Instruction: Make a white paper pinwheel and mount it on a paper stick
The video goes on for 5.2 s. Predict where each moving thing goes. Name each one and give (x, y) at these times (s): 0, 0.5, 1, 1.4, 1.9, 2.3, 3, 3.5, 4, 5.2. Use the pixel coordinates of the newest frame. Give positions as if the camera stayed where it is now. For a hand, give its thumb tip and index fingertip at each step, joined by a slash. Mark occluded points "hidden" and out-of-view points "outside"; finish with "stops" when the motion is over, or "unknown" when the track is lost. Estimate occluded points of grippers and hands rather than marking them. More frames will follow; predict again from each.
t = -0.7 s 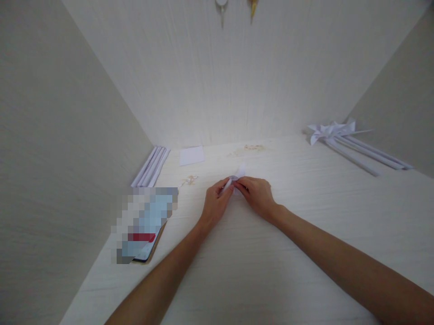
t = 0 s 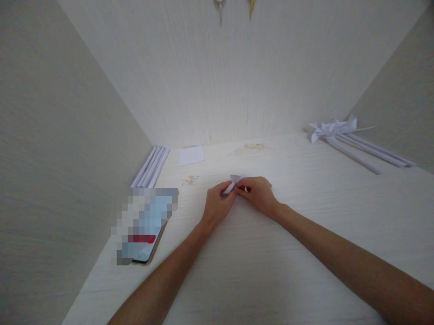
left hand: (237, 190)/(241, 185) (236, 190)/(239, 185) (236, 192)/(242, 187) (235, 186)/(234, 184) (228, 182)/(232, 185) (230, 183)/(233, 183) (229, 184)/(232, 183) (230, 185)/(234, 181) (232, 186)/(236, 184) (228, 183)/(231, 184)
right hand: (235, 189)/(236, 192) (235, 187)/(241, 190) (236, 189)/(241, 190) (233, 183)/(242, 185) (232, 185)/(238, 187) (234, 187)/(236, 189) (235, 188)/(236, 191) (233, 187)/(240, 172) (234, 186)/(239, 172) (233, 187)/(232, 188)

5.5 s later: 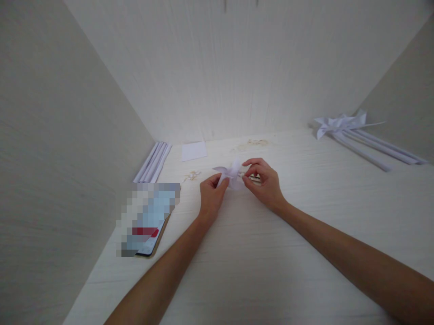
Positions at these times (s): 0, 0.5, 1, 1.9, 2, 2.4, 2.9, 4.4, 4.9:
right hand: (243, 177)/(246, 181) (233, 182)/(230, 182) (235, 181)/(233, 182) stops

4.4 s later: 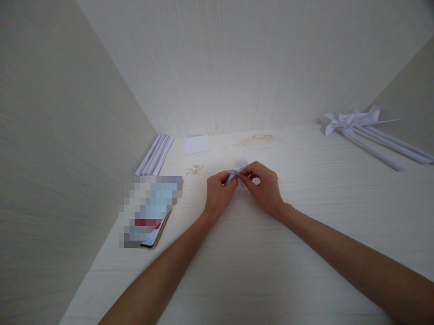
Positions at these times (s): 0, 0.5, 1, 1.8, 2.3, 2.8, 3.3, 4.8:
left hand: (236, 177)/(241, 180) (235, 176)/(239, 180) (238, 177)/(242, 176) (236, 175)/(237, 183) (237, 175)/(237, 183) (235, 175)/(235, 182) (236, 175)/(235, 183) (233, 172)/(237, 165)

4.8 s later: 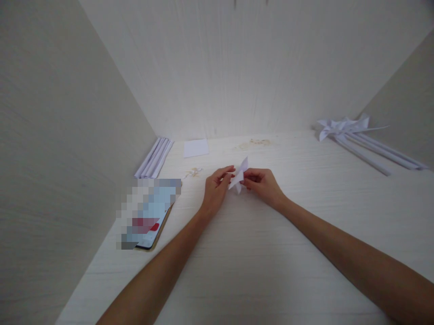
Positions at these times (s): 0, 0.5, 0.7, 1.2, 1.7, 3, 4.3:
left hand: (231, 175)/(235, 168) (236, 179)/(238, 178) (236, 181)/(238, 178) (237, 181)/(238, 181) (235, 179)/(236, 179) (237, 180)/(239, 179) (241, 186)/(240, 178)
right hand: (240, 181)/(239, 181) (239, 179)/(242, 179) (240, 177)/(241, 178) (241, 175)/(243, 180) (239, 177)/(237, 177) (241, 176)/(241, 179) (242, 172)/(244, 176)

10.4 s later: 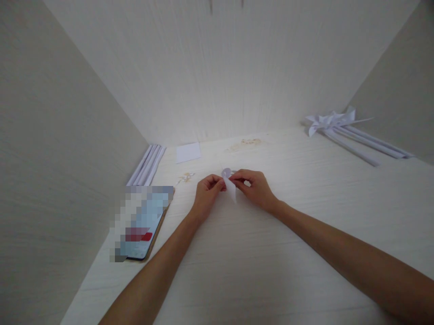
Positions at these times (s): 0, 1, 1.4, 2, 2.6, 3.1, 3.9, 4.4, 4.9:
right hand: (231, 180)/(226, 184) (231, 181)/(231, 183) (231, 181)/(226, 183) (230, 184)/(229, 186) (232, 181)/(227, 184) (232, 182)/(229, 185) (231, 183)/(233, 185) (235, 179)/(241, 179) (233, 180)/(242, 179)

